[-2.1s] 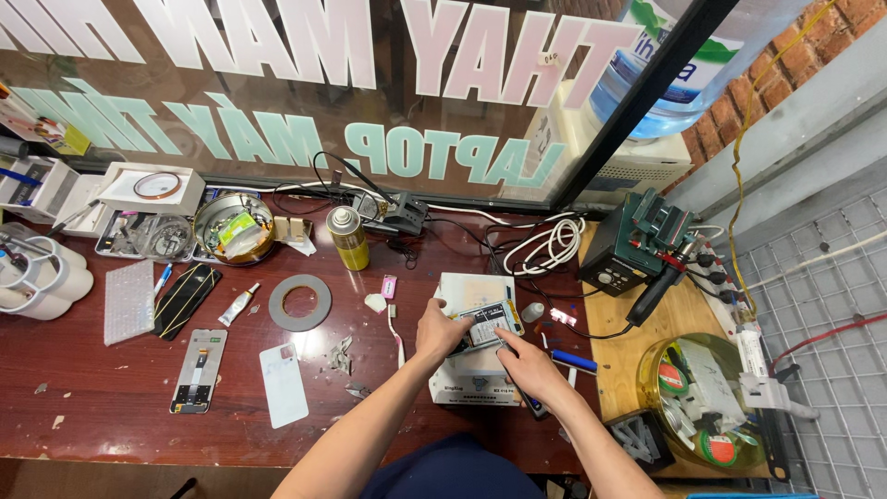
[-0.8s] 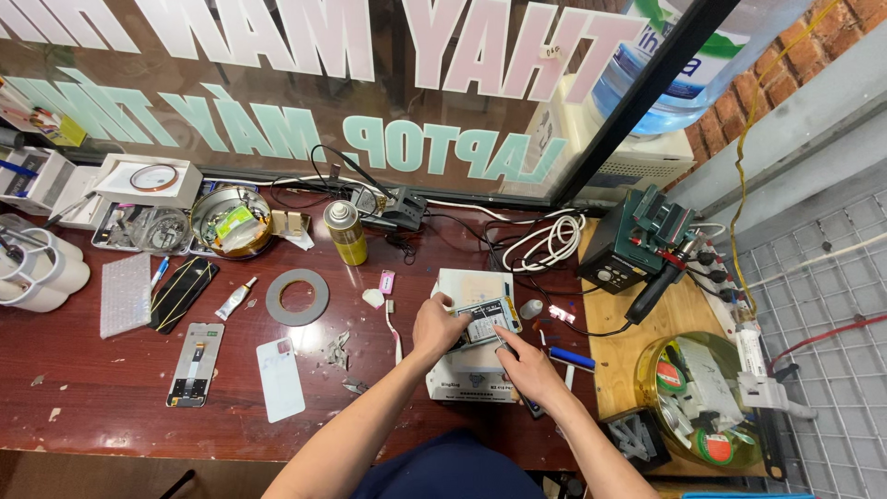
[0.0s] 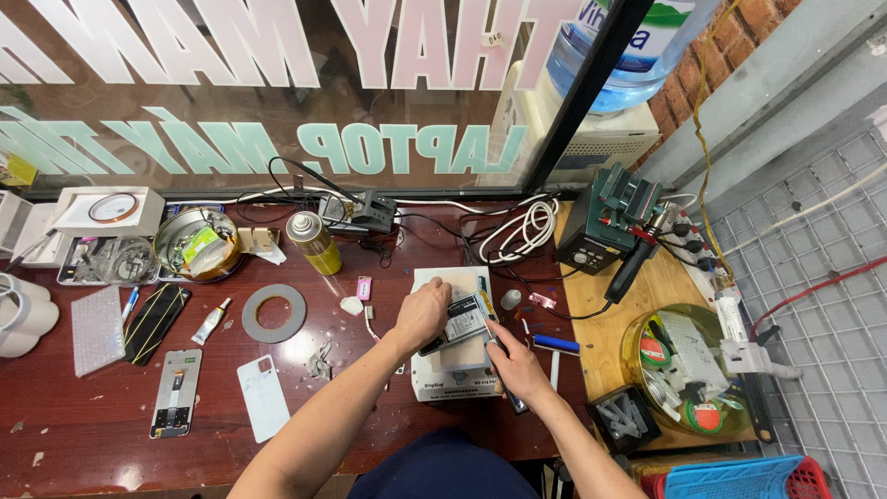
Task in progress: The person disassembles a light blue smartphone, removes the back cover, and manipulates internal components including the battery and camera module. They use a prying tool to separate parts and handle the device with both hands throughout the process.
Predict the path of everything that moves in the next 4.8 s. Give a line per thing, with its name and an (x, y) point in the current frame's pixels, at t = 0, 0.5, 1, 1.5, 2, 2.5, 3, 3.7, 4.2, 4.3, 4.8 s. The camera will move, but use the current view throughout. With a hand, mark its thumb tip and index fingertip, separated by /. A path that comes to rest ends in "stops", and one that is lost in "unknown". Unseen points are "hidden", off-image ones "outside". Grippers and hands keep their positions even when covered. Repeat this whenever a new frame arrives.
dark pen-shaped prying tool with metal tip: (506, 377) (511, 374) (515, 374) (512, 375) (488, 386) (481, 388) (482, 392) (480, 393) (481, 384) (479, 382) (477, 378)
left hand: (441, 301)/(442, 298) (460, 299)/(456, 297) (452, 271)/(452, 277) (326, 255)/(327, 262) (333, 330)/(326, 313) (427, 325)/(423, 329) (424, 324)/(416, 316) (423, 324)/(418, 319) (424, 314)/(425, 301) stops
right hand: (489, 347)/(487, 321) (494, 344)/(493, 321) (498, 346)/(495, 319) (496, 347)/(495, 323) (465, 353)/(462, 325) (458, 357)/(453, 333) (457, 354)/(455, 327) (451, 352)/(448, 325) (463, 348)/(463, 321) stops

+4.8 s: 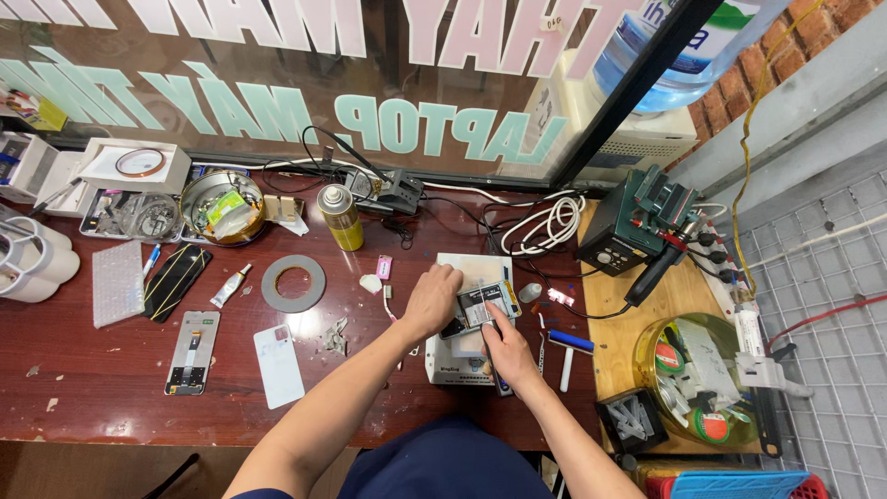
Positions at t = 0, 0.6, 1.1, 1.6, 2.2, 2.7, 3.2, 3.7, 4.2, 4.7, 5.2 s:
dark pen-shaped prying tool with metal tip: (498, 365) (526, 374) (520, 368) (519, 357) (518, 355) (526, 359) (529, 358) stops
left hand: (449, 293)/(455, 286) (392, 293)/(392, 259) (502, 320)/(489, 288) (502, 319)/(504, 290) (502, 320)/(506, 288) (503, 322)/(497, 296) (504, 323)/(491, 297) (504, 322)/(497, 301) (504, 321)/(498, 298) (503, 323)/(498, 298) (502, 323)/(489, 302)
right hand: (485, 327)/(486, 303) (516, 340)/(517, 316) (511, 333)/(517, 308) (513, 333)/(517, 309) (513, 331)/(517, 309) (515, 328)/(520, 300) (518, 334)/(518, 306) (518, 333)/(518, 305) (519, 336)/(519, 309) (518, 328)/(519, 298) (517, 332)/(514, 306)

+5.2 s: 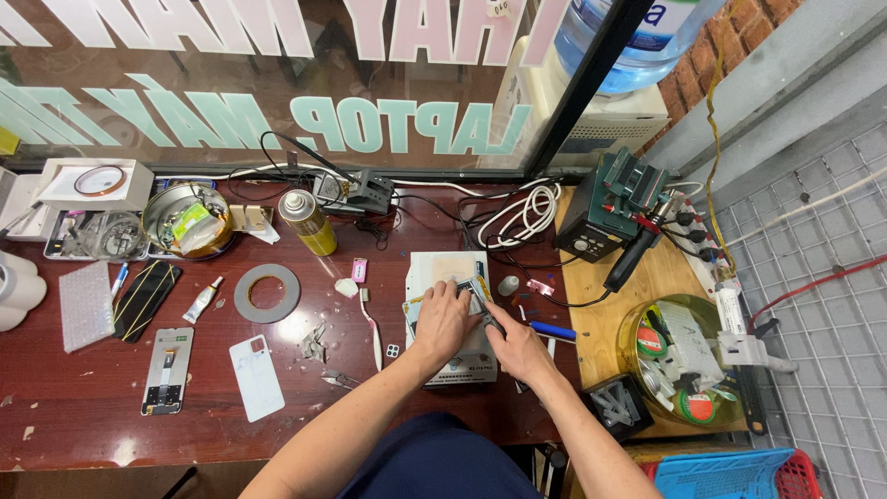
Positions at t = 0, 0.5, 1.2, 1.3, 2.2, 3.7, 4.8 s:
dark pen-shaped prying tool with metal tip: (509, 348) (511, 347) (506, 345) (504, 344) (495, 364) (506, 357) (520, 359)
left hand: (478, 319)/(464, 299) (477, 319)/(463, 299) (475, 317)/(462, 298) (473, 319)/(459, 297) (461, 331)/(450, 310) (366, 254)/(369, 272) (411, 305)/(414, 293)
right hand: (491, 327)/(489, 301) (492, 327)/(487, 299) (487, 328)/(482, 302) (484, 324)/(480, 297) (474, 330)/(474, 302) (490, 327)/(488, 300) (513, 322)/(513, 303)

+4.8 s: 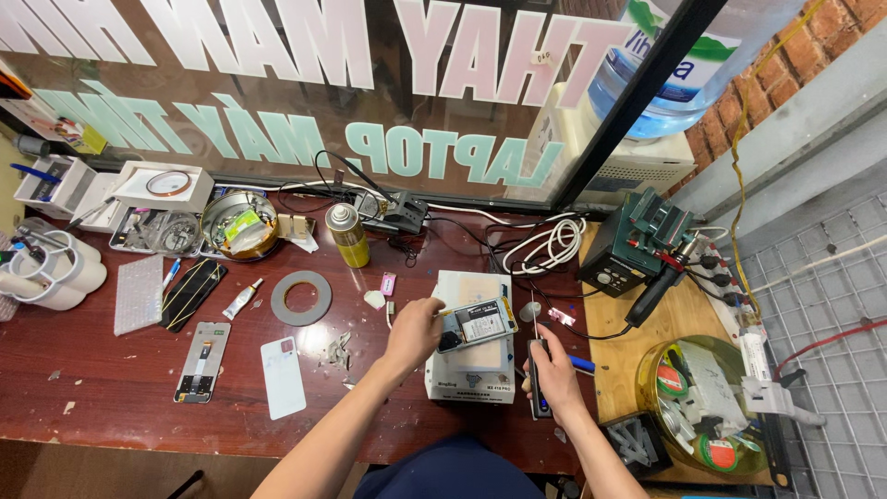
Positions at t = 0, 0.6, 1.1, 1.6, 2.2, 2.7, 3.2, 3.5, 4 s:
dark pen-shaped prying tool with metal tip: (538, 381) (536, 394) (525, 378) (543, 376) (511, 390) (508, 393) (515, 394) (521, 389) (513, 392)
left hand: (437, 319)/(441, 308) (473, 318)/(473, 306) (475, 312)/(477, 309) (464, 323)/(456, 315) (450, 341)/(449, 348) (448, 323)/(447, 302) (456, 306)/(455, 306) (466, 298)/(465, 301) (468, 303)/(462, 302)
right hand: (534, 344)/(535, 326) (536, 358)/(533, 338) (505, 363)/(528, 336) (535, 345)/(546, 330) (496, 354)/(494, 327) (491, 361)/(485, 333) (503, 360)/(502, 334) (512, 352)/(515, 325) (498, 364)/(496, 336)

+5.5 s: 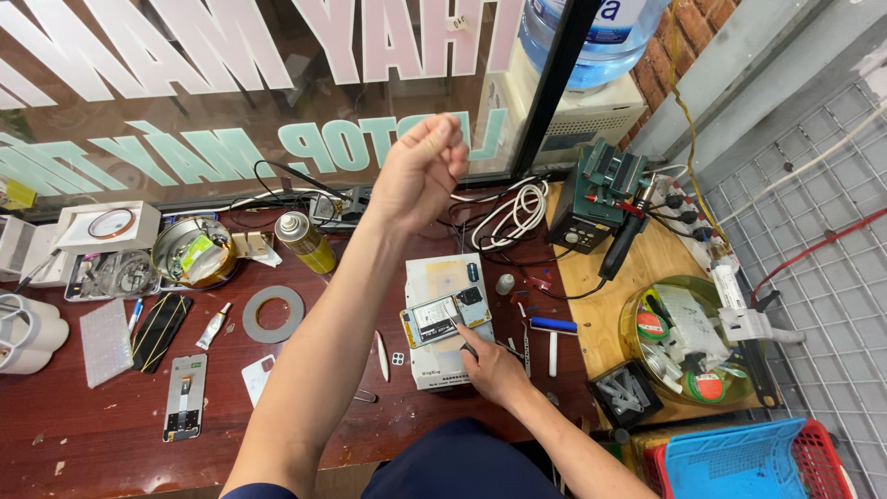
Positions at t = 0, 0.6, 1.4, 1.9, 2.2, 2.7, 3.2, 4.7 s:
dark pen-shaped prying tool with metal tip: (484, 374) (510, 366) (510, 361) (509, 363) (507, 363) (520, 356) (537, 315) (505, 360)
left hand: (441, 125)/(451, 127) (457, 288)/(461, 282) (459, 294)/(463, 288) (457, 292)/(461, 289) (456, 288)/(458, 288) (452, 278)/(452, 279) (452, 278)/(452, 279) (425, 288)/(428, 287)
right hand: (466, 353)/(463, 325) (494, 341)/(492, 313) (493, 331)/(484, 309) (489, 333)/(482, 310) (487, 333)/(478, 311) (491, 326)/(480, 305) (504, 299)/(485, 283) (474, 332)/(454, 309)

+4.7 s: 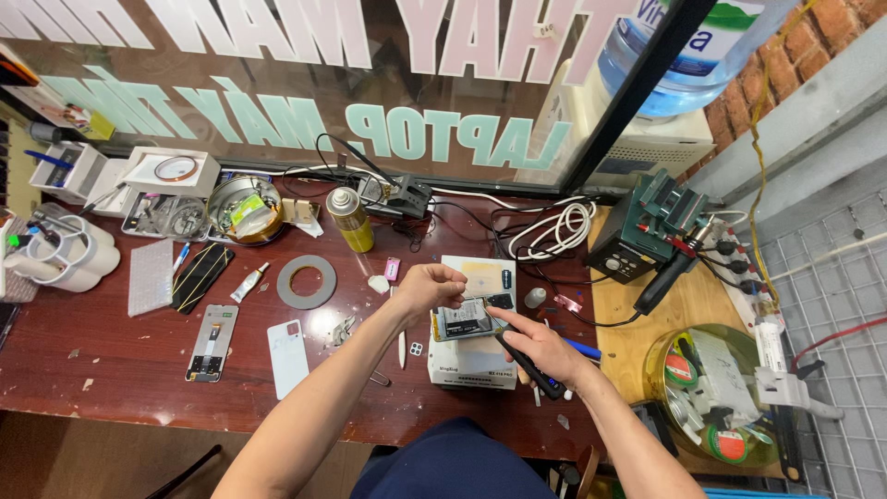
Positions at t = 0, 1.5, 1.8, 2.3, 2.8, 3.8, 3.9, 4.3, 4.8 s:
dark pen-shaped prying tool with metal tip: (532, 370) (467, 383) (464, 386) (471, 382) (480, 377) stops
left hand: (460, 284)/(463, 284) (372, 315)/(376, 298) (408, 318)/(409, 307) (435, 315)/(437, 305) stops
right hand: (506, 336)/(488, 309) (448, 349)/(450, 323) (445, 354)/(444, 327) (449, 352)/(448, 324) (459, 351)/(453, 327) stops

